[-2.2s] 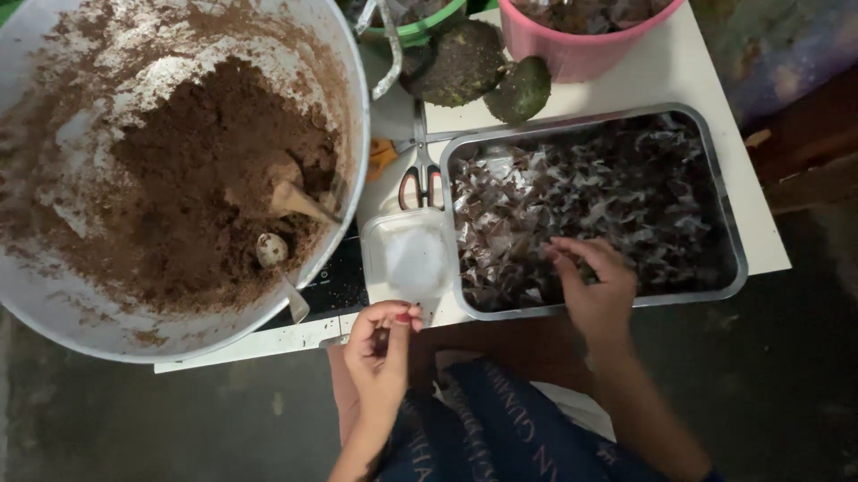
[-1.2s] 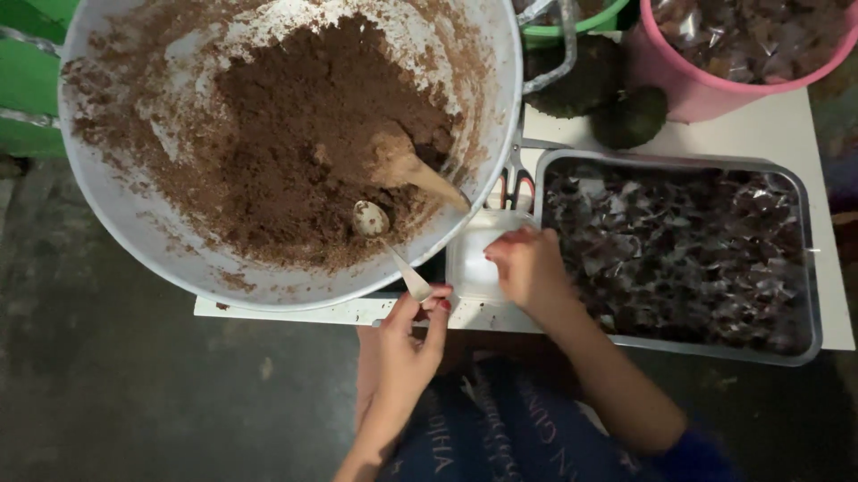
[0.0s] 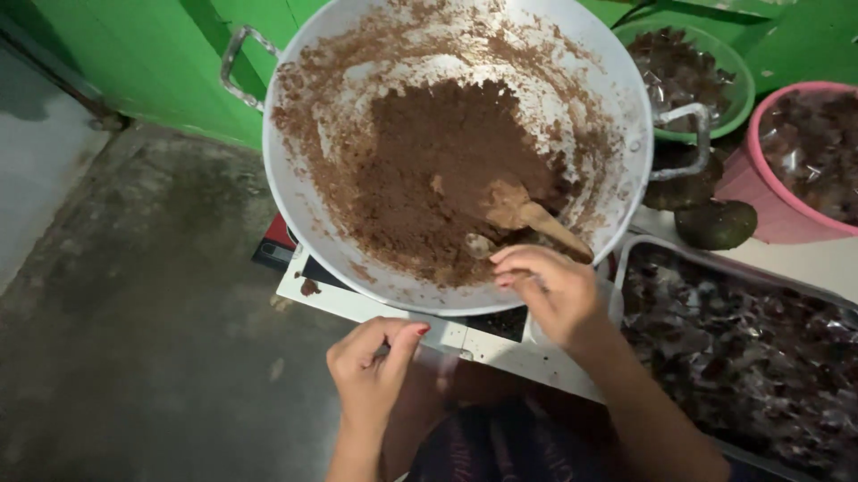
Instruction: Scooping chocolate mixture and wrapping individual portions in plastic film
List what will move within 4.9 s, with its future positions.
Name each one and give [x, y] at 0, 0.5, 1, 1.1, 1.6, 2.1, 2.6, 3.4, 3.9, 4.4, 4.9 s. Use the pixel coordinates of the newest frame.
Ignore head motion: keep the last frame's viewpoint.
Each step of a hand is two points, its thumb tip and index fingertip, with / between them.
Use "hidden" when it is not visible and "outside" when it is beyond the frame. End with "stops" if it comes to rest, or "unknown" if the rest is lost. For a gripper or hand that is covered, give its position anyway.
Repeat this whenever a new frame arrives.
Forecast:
small metal spoon: [496, 253] [461, 208] [481, 219] [482, 223] [532, 244] [475, 305] [525, 290] [515, 305] [502, 271] [510, 282] [510, 282]
clear plastic film piece: [434, 351] [373, 271] [382, 263] [384, 260] [400, 254] [431, 255] [445, 270] [429, 267] [453, 299] [509, 355] [518, 367]
small lump of chocolate mixture: hidden hidden hidden hidden [448, 228] [447, 268] [444, 270] [427, 266] [450, 301] [509, 357] [515, 364]
left hand: [421, 324]/[418, 336] [369, 278]/[369, 274] [368, 282]/[367, 268] [368, 281]/[363, 255] [383, 269]/[381, 236] [405, 270]/[420, 244] [418, 281]/[439, 255] [410, 279]/[427, 251] [434, 326]/[452, 283] [492, 372]/[516, 340] [500, 375]/[523, 355]
right hand: [512, 276]/[496, 269] [468, 215]/[459, 219] [497, 208]/[480, 216] [497, 212]/[482, 232] [590, 263]/[569, 269] [506, 367]/[491, 361] [584, 343]/[571, 354] [548, 379]/[540, 365] [515, 312]/[504, 303] [607, 368]/[599, 375] [543, 394]/[559, 391]

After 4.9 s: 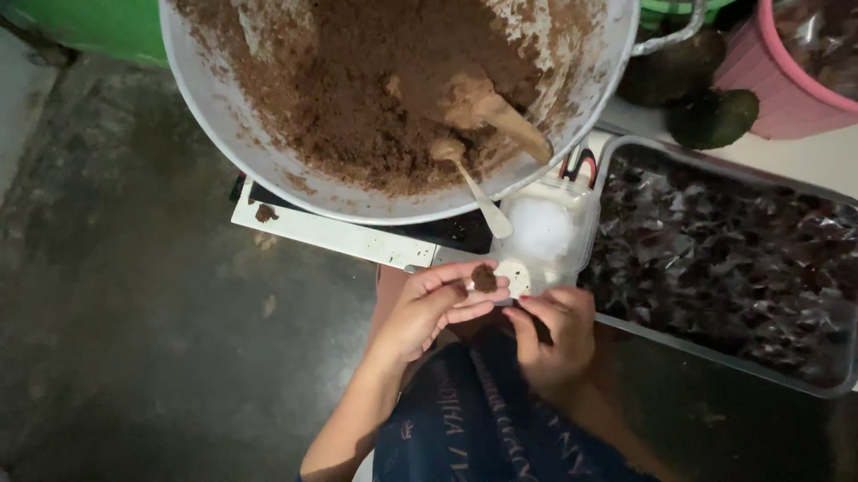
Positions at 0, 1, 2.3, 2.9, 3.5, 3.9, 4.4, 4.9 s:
clear plastic film piece: [487, 281] [492, 287] [495, 298] [504, 301] [505, 312] stops
small lump of chocolate mixture: [484, 278] [488, 289] [491, 301] hidden hidden hidden [510, 313] [501, 311]
left hand: [467, 290]/[493, 268] [472, 301]/[498, 273] [491, 326]/[511, 277] [502, 316]/[514, 273] [497, 319]/[499, 260] [502, 323]/[497, 260] [496, 328]/[498, 267] [503, 319]/[492, 317]
right hand: [511, 306]/[527, 301] [491, 297]/[499, 292] [508, 307]/[512, 306] [503, 293]/[513, 298] [507, 311]/[511, 283] [510, 310]/[511, 295] [513, 293]/[514, 300] [514, 293]/[517, 294]

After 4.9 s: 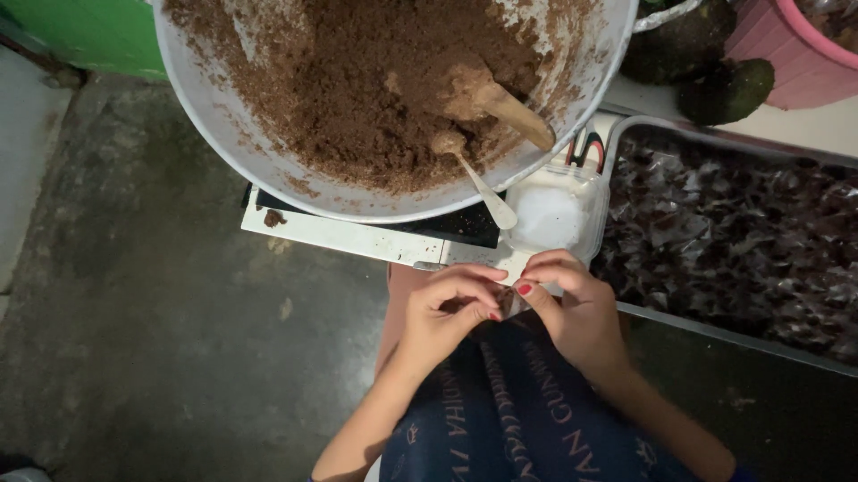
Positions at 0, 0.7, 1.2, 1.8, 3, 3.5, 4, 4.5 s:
clear plastic film piece: [511, 301] [517, 319] [498, 290] hidden [487, 315] [487, 308] [483, 312] [498, 314]
small lump of chocolate mixture: [507, 301] hidden hidden hidden hidden [486, 311] [481, 312] [495, 314]
left hand: [509, 310]/[498, 308] [517, 301]/[507, 297] [492, 301]/[492, 282] [467, 295]/[471, 284] [453, 294]/[481, 284] [464, 300]/[497, 290] [477, 329]/[498, 288] [487, 315]/[507, 289]
right hand: [519, 282]/[522, 284] [521, 293]/[521, 297] [509, 285]/[499, 281] [517, 301]/[534, 303] [491, 331]/[499, 307] [499, 317]/[507, 293] [524, 324]/[515, 318] [511, 332]/[500, 331]

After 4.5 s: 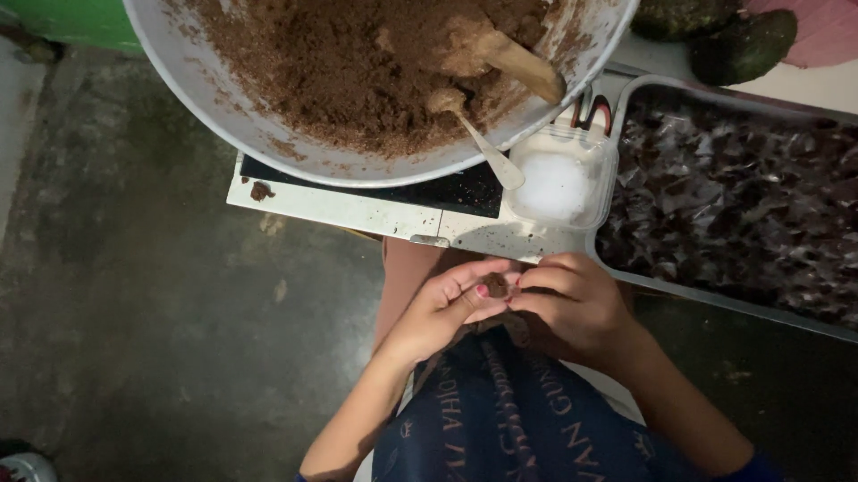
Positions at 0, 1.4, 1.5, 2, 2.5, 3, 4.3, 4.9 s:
clear plastic film piece: [497, 285] [486, 298] [484, 298] [488, 297] [492, 291] [496, 293] [510, 265] [513, 261]
small lump of chocolate mixture: [495, 285] [487, 293] [485, 293] [489, 291] [494, 290] hidden [508, 265] [513, 261]
left hand: [486, 288]/[507, 261] [481, 288]/[495, 238] [478, 288]/[493, 238] [494, 309]/[494, 222] [495, 302]/[474, 207] [498, 306]/[482, 211] [503, 264]/[503, 247] [499, 255]/[502, 246]
right hand: [512, 302]/[500, 302] [492, 290]/[487, 294] [490, 290]/[486, 294] [500, 292]/[506, 262] [505, 300]/[498, 270] [507, 293]/[500, 292] [518, 282]/[528, 258] [513, 264]/[526, 248]

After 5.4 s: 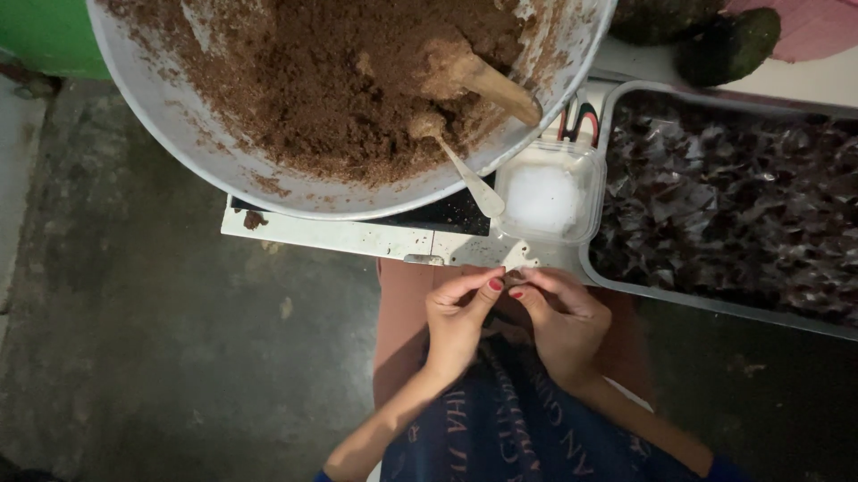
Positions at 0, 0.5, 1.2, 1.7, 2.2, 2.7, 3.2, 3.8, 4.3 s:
clear plastic film piece: [513, 278] [514, 280] [513, 284] [516, 285] [516, 290] [514, 292] [519, 297] [520, 302] [522, 313]
small lump of chocolate mixture: [513, 278] [514, 281] [513, 284] [516, 285] [515, 288] [514, 292] [520, 295] hidden hidden
left hand: [504, 279]/[499, 270] [511, 283]/[505, 274] [504, 284]/[502, 275] [510, 285]/[506, 276] [512, 291]/[508, 280] [503, 283]/[508, 282] [511, 292]/[514, 287] [514, 294]/[521, 300] [518, 307]/[486, 250]
right hand: [511, 283]/[527, 269] [514, 287]/[521, 269] [519, 291]/[543, 261] [517, 286]/[526, 275] [516, 293]/[516, 281] [521, 290]/[523, 284] [525, 295]/[526, 286] [521, 298]/[517, 286] [524, 326]/[527, 304]

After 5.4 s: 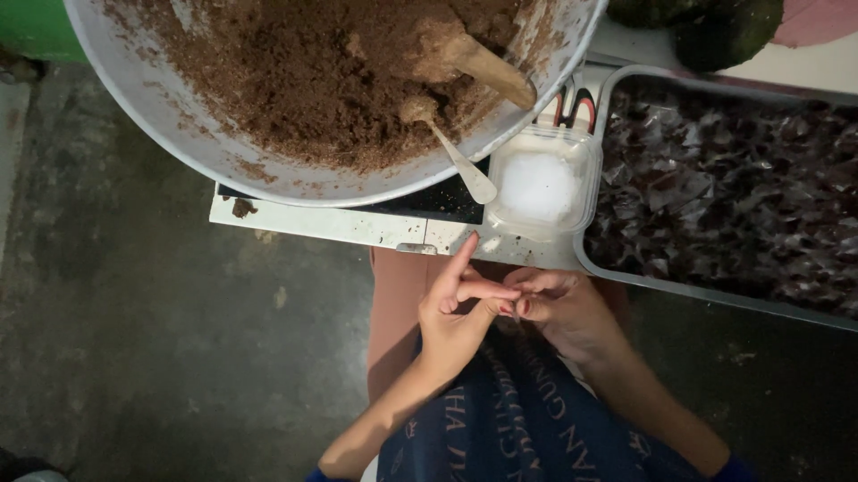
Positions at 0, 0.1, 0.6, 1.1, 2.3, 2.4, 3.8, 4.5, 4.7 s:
clear plastic film piece: [516, 305] [516, 306] [515, 308] [514, 309] [509, 280] [509, 279] [516, 297] stops
small lump of chocolate mixture: hidden hidden hidden hidden [508, 284] [508, 284] [512, 303] stops
left hand: [515, 297]/[473, 235] [514, 296]/[471, 236] [522, 299]/[503, 259] [508, 302]/[505, 281] [507, 296]/[500, 291] [506, 298]/[499, 294] [502, 315]/[497, 304] stops
right hand: [515, 308]/[520, 294] [515, 306]/[520, 298] [516, 315]/[522, 298] [513, 317]/[516, 296] [511, 286]/[511, 265] [505, 288]/[501, 271] [507, 312]/[508, 296] [514, 311]/[519, 274] [510, 301]/[515, 286]

